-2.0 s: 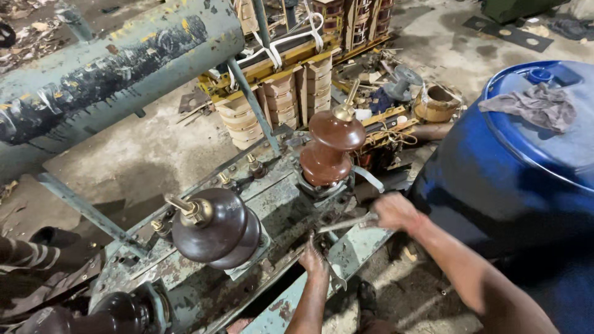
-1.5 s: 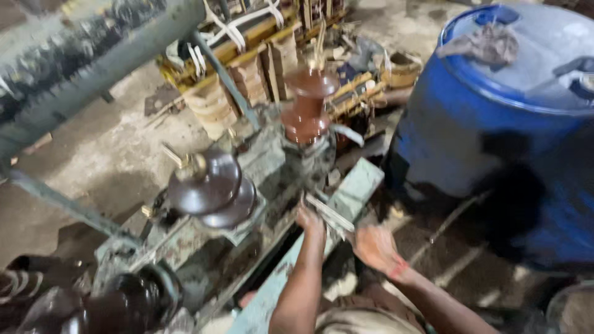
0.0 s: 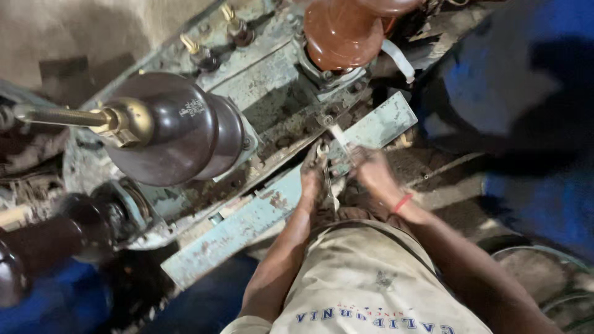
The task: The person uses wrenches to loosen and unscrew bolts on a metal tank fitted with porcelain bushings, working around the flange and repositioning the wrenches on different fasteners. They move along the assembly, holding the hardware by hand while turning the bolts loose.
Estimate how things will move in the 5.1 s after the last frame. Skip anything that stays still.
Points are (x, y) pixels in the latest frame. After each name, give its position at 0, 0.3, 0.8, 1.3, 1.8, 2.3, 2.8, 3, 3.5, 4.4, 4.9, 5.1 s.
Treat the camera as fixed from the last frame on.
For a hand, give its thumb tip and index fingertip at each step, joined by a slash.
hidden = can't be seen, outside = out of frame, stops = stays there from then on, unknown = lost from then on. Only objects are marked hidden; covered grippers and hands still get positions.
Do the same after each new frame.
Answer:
long double ring wrench: (355, 160) (395, 111) (409, 167) (419, 87) (466, 53) (332, 136) hidden hidden hidden (400, 130) (387, 127) (389, 123)
short open-ended wrench: (328, 179) (335, 162) (334, 152) (332, 154) (333, 173) hidden hidden hidden hidden (368, 161) (339, 157) (323, 164)
left hand: (325, 156)/(322, 143) (325, 131)/(332, 130) (329, 125)/(327, 120) (318, 132)/(318, 127) (326, 143)/(327, 136) (332, 98)/(328, 108) (268, 35)/(242, 31) (236, 57)/(234, 58) (258, 40)/(247, 34) (348, 130)/(351, 131) (326, 137)/(329, 134) (311, 141)/(318, 135)
right hand: (353, 148)/(347, 148) (367, 111)/(378, 111) (399, 155)/(392, 153) (414, 83)/(422, 84) (446, 91)/(441, 98) (426, 74)/(402, 87) (406, 64)/(398, 50) (405, 59)/(411, 46) outside (395, 147)/(397, 149) (396, 129)/(395, 137) (379, 126)/(386, 127)

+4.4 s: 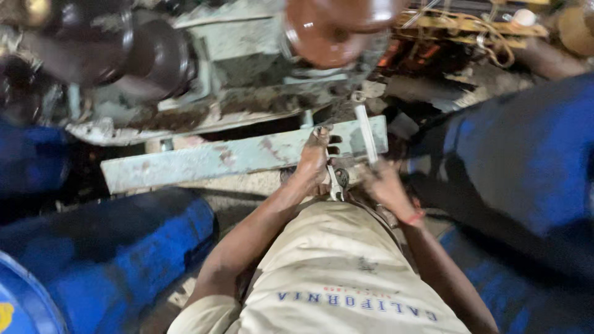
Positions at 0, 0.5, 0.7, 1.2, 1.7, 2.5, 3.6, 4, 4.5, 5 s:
long double ring wrench: (372, 153) (361, 144) (363, 142) (343, 129) (383, 104) (365, 146) (360, 100) (351, 100) stops
short open-ended wrench: (330, 167) (311, 151) (293, 149) (293, 151) (312, 136) (331, 150) (321, 119) (323, 113) (310, 115) (317, 110)
left hand: (326, 129)/(331, 132) (307, 126)/(313, 125) (292, 123)/(302, 121) (294, 129)/(301, 122) (316, 117)/(324, 114) (323, 117)/(336, 118) (314, 95)/(317, 94) (304, 90)/(307, 91) stops
right hand: (358, 167)/(361, 169) (367, 151)/(363, 157) (352, 140)/(360, 145) (334, 123)/(347, 129) (370, 104)/(381, 100) (364, 141)/(362, 150) (358, 97)/(365, 102) (349, 97)/(355, 100) stops

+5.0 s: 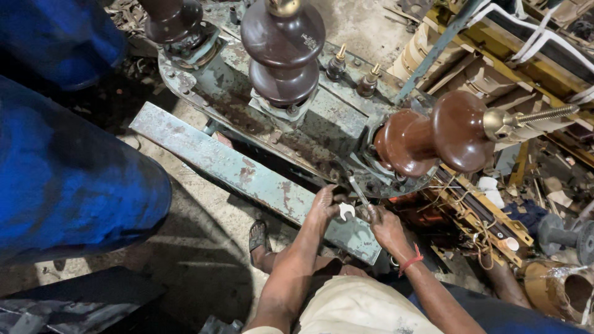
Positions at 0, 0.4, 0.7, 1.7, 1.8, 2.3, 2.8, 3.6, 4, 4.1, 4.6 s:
long double ring wrench: (369, 210) (371, 210) (371, 213) (378, 251) (375, 244) (401, 221) (377, 247) (388, 223) (391, 226) (392, 210) (394, 222)
short open-ended wrench: (338, 200) (334, 197) (333, 199) (321, 212) (324, 206) (324, 216) (327, 224) (328, 217) (328, 224) stops
left hand: (339, 179)/(339, 181) (340, 177)/(337, 180) (340, 179)/(338, 180) (328, 200)/(333, 200) (331, 201)/(334, 200) (341, 200)/(343, 203) (343, 203)/(351, 206) (345, 192)/(343, 196) (350, 191)/(348, 197) (349, 188)/(348, 194) (349, 187)/(353, 187)
right hand: (371, 207)/(371, 214) (371, 207)/(371, 213) (369, 209)/(369, 213) (380, 244)/(370, 253) (379, 242)/(374, 248) (388, 216)/(395, 219) (367, 231)/(367, 241) (371, 214)/(382, 222) (379, 221)/(384, 226) (393, 208)/(401, 207) (382, 218)/(388, 226)

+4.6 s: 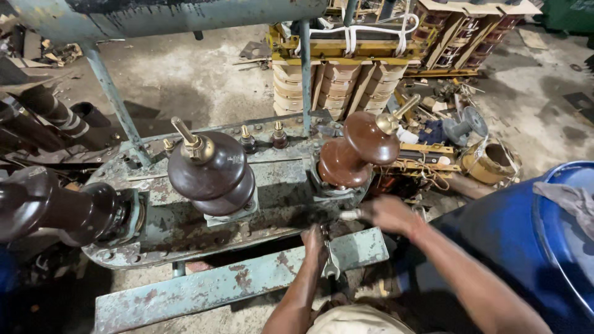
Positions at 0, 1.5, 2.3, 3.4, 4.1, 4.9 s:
long double ring wrench: (369, 214) (348, 254) (365, 213) (360, 204) (357, 204) (375, 219)
short open-ended wrench: (329, 253) (328, 246) (326, 254) (322, 253) (320, 253) (315, 252)
left hand: (320, 216)/(322, 214) (324, 215)/(326, 219) (320, 215)/(322, 219) (317, 217)/(320, 217) (318, 214)/(319, 218) (312, 220)/(312, 230)
right hand: (360, 219)/(368, 220) (351, 252)/(350, 246) (362, 217)/(374, 217) (361, 204)/(368, 202) (354, 199)/(362, 187) (377, 225)/(391, 218)

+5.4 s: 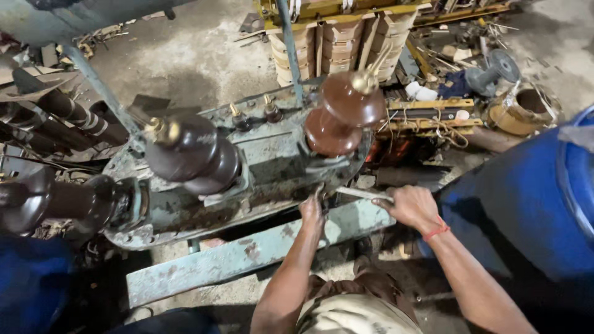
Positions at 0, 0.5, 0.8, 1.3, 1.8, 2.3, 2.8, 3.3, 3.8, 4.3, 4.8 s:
long double ring wrench: (382, 198) (381, 177) (377, 183) (358, 233) (378, 196) (376, 183) (376, 233) (378, 195) (371, 203) (352, 219) (380, 169)
short open-ended wrench: (320, 218) (324, 217) (322, 215) (322, 217) (320, 225) (324, 218) (329, 223) (325, 227) (324, 214) (314, 238) (342, 224)
left hand: (320, 180)/(321, 190) (322, 186)/(323, 189) (320, 186)/(320, 189) (316, 184)/(322, 197) (318, 197)/(322, 209) (312, 178)/(326, 180) (327, 195)/(332, 210) (324, 198)/(323, 211) (315, 173)/(327, 178) (315, 209)/(321, 214) (338, 205)/(339, 200)
right hand: (374, 204)/(393, 204) (379, 186)/(396, 178) (374, 188)/(398, 180) (362, 236)/(378, 237) (374, 196)/(390, 191) (374, 189)/(403, 184) (380, 247)/(401, 253) (379, 199)/(398, 191) (365, 213)/(394, 220) (358, 217)/(357, 225) (384, 174)/(391, 167)

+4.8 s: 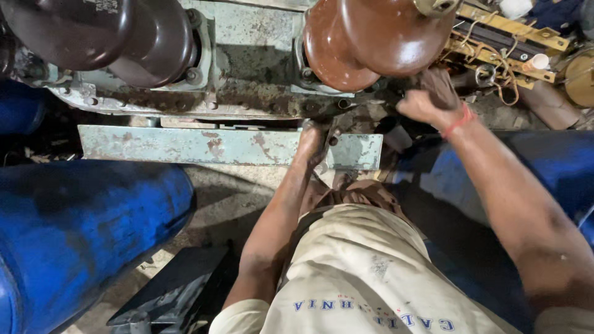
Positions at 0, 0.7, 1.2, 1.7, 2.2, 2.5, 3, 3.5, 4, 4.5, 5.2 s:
long double ring wrench: (399, 96) (417, 88) (367, 148) (400, 123) (413, 77) (383, 147) (410, 79) (363, 155) (414, 114) (417, 75) (388, 137)
short open-ended wrench: (327, 144) (345, 138) (356, 139) (358, 140) (352, 139) (367, 142) (353, 140) (357, 142) (359, 140) stops
left hand: (331, 122)/(336, 116) (347, 111)/(349, 105) (352, 115)/(354, 108) (352, 115)/(353, 105) (353, 114)/(352, 109) (357, 115)/(357, 112) (353, 115)/(355, 108) (356, 116)/(357, 114) (355, 116)/(354, 106) (356, 114)/(357, 107) (360, 112)/(361, 106)
right hand: (401, 104)/(413, 99) (406, 93)/(409, 89) (372, 133)/(368, 131) (382, 122)/(380, 109) (401, 90)/(405, 89) (385, 132)/(380, 134) (396, 90)/(391, 78) (380, 148)/(382, 142) (386, 105)/(391, 104) (401, 88)/(400, 72) (377, 120)/(377, 122)

